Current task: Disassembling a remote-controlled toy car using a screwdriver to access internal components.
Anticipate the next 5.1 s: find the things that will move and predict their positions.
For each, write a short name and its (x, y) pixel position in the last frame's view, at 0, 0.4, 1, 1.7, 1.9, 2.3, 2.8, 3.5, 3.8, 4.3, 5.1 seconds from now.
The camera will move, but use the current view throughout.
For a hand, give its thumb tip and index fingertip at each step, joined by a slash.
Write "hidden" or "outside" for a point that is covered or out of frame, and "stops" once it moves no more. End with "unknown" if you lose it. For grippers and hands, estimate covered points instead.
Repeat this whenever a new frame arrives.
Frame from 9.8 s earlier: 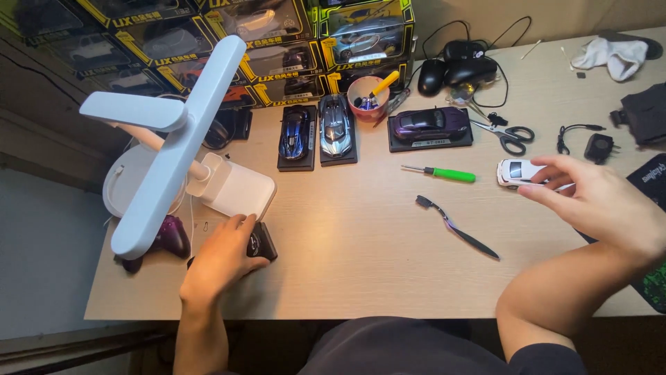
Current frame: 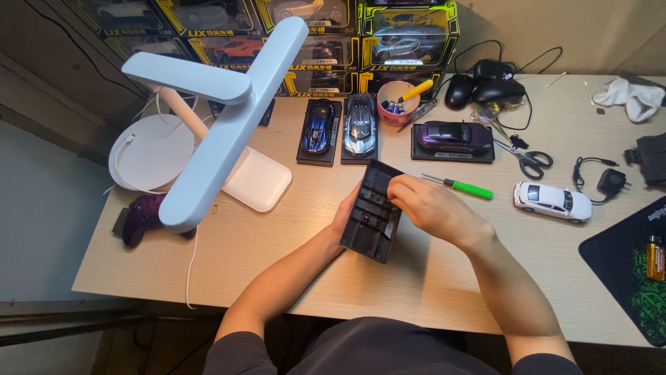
black rectangular display base: hidden hidden (371, 201) (375, 208) (377, 209) (380, 214) (381, 209) stops
right hand: (392, 201)/(394, 198) (413, 191)/(410, 188) (385, 195)/(387, 190) (370, 218)/(368, 212) (371, 218)/(370, 213) (376, 212)/(377, 211) (372, 217)/(381, 215) (379, 219)/(378, 221) (373, 225)/(382, 218) (373, 219)/(379, 211) (377, 217)/(377, 213)

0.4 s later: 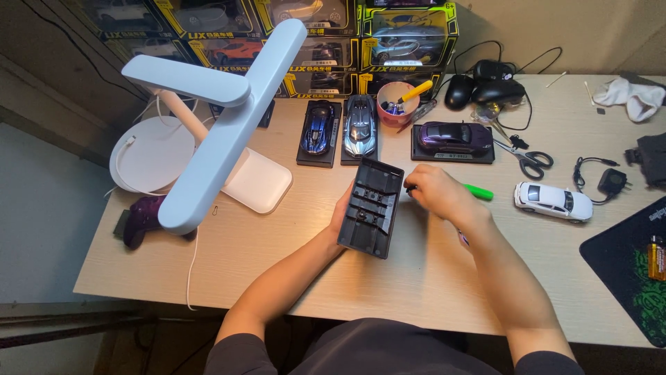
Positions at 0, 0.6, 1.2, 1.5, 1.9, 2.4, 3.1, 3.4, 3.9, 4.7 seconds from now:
black rectangular display base: hidden (370, 201) (375, 208) (377, 209) (379, 215) (380, 210) stops
right hand: (413, 191)/(409, 188) (385, 196)/(386, 190) (369, 218)/(368, 212) (371, 218)/(370, 214) (376, 212)/(376, 212) (372, 218)/(380, 216) (378, 219)/(378, 221) (373, 225)/(382, 218) (373, 219)/(379, 211) (377, 218)/(377, 213)

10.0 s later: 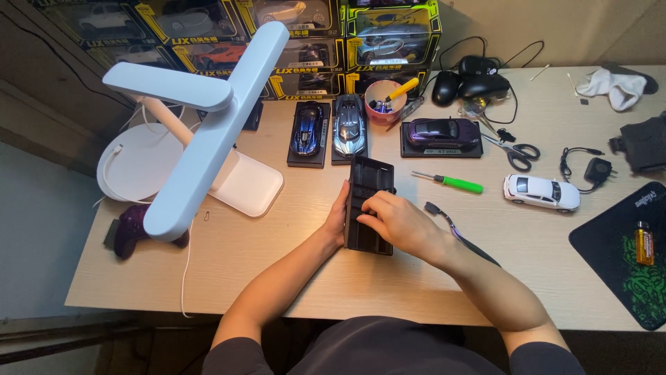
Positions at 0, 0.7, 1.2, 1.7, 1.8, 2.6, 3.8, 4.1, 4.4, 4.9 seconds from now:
green-handled screwdriver: (451, 181) (451, 181) (451, 181) (447, 179) (446, 179) (443, 177) (391, 184) (395, 184) (398, 188) (397, 197)
black toy car: hidden hidden (319, 191) (313, 189) (312, 187) (371, 206) (377, 208) stops
black rectangular display base: (369, 205) (366, 202) (323, 213) (319, 211) (318, 210) (306, 208) stops
small black thumb screw: hidden (384, 189) (407, 187) stops
left hand: (347, 181)/(382, 195) (350, 182)/(376, 190) (341, 212)/(310, 175) (325, 217)/(298, 174) (323, 209)/(297, 169) (344, 176)/(388, 188) (360, 181)/(392, 189) (359, 183)/(389, 190) (363, 184)/(389, 193) (365, 184)/(390, 195)
right hand: (365, 216)/(361, 209) (388, 189)/(386, 187) (409, 182)/(409, 185) (418, 171)/(419, 165) (422, 171)/(423, 163) (463, 188)/(464, 181) (401, 178)/(403, 178) (404, 177)/(406, 183) (407, 176)/(412, 185) (410, 195)/(411, 196)

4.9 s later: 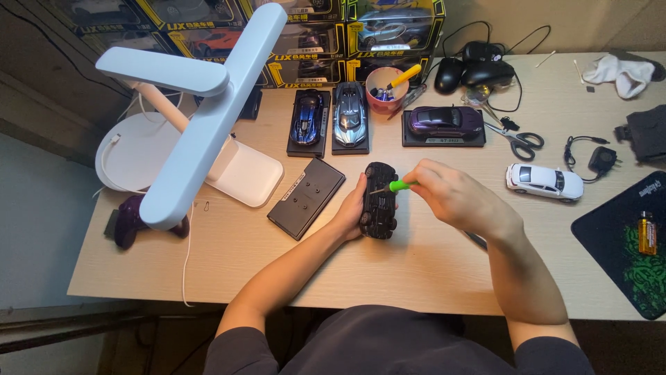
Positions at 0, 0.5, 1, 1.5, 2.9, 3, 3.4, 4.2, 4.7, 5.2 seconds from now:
green-handled screwdriver: (398, 185) (401, 178) (399, 182) (401, 180) (402, 185) (402, 186) (402, 187) (400, 187) (402, 181) (427, 178)
right hand: (411, 184)/(412, 185) (411, 183)/(411, 166) (404, 175)/(408, 171) (414, 170)/(409, 160) (408, 184)/(413, 166) (411, 178)/(412, 168) (412, 185)/(414, 168) (413, 178)/(412, 172) (410, 181)/(418, 161) (416, 166)/(405, 153)

